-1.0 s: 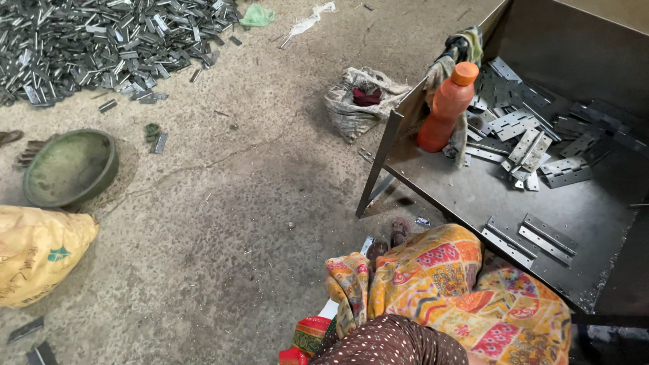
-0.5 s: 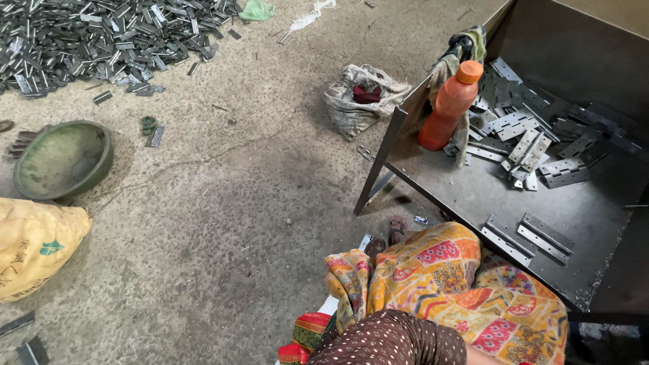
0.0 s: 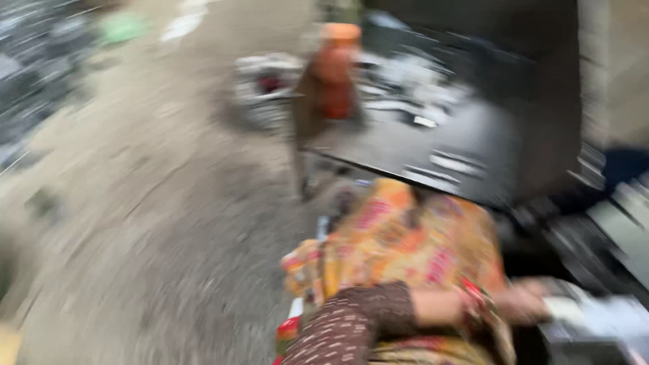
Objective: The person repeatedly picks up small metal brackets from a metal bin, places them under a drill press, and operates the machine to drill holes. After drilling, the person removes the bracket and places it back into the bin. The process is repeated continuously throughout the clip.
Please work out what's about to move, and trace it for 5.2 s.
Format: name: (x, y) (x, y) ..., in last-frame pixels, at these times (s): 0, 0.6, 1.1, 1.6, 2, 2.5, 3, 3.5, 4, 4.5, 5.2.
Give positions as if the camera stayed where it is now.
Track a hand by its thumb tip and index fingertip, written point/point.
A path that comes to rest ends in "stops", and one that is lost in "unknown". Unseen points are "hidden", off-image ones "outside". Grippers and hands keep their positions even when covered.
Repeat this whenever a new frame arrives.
steel hinge: hidden (594, 334) (633, 266) (641, 262) (643, 254) (647, 252) outside outside (616, 289) (630, 259) (636, 261)
metal drill press lever: hidden (608, 348) (579, 342) (534, 336) (551, 337) (539, 335) (534, 336) (527, 335) (552, 337) (551, 333) (537, 336)
left hand: (540, 325)/(557, 295) (580, 352)/(618, 360) (597, 288)/(620, 279) (600, 282)/(601, 273) (603, 276)/(603, 267) (602, 270)/(607, 259) (610, 265)/(608, 262) (625, 251)/(621, 250) (593, 297)/(604, 291) (608, 273)/(624, 261) (604, 275)/(611, 262)

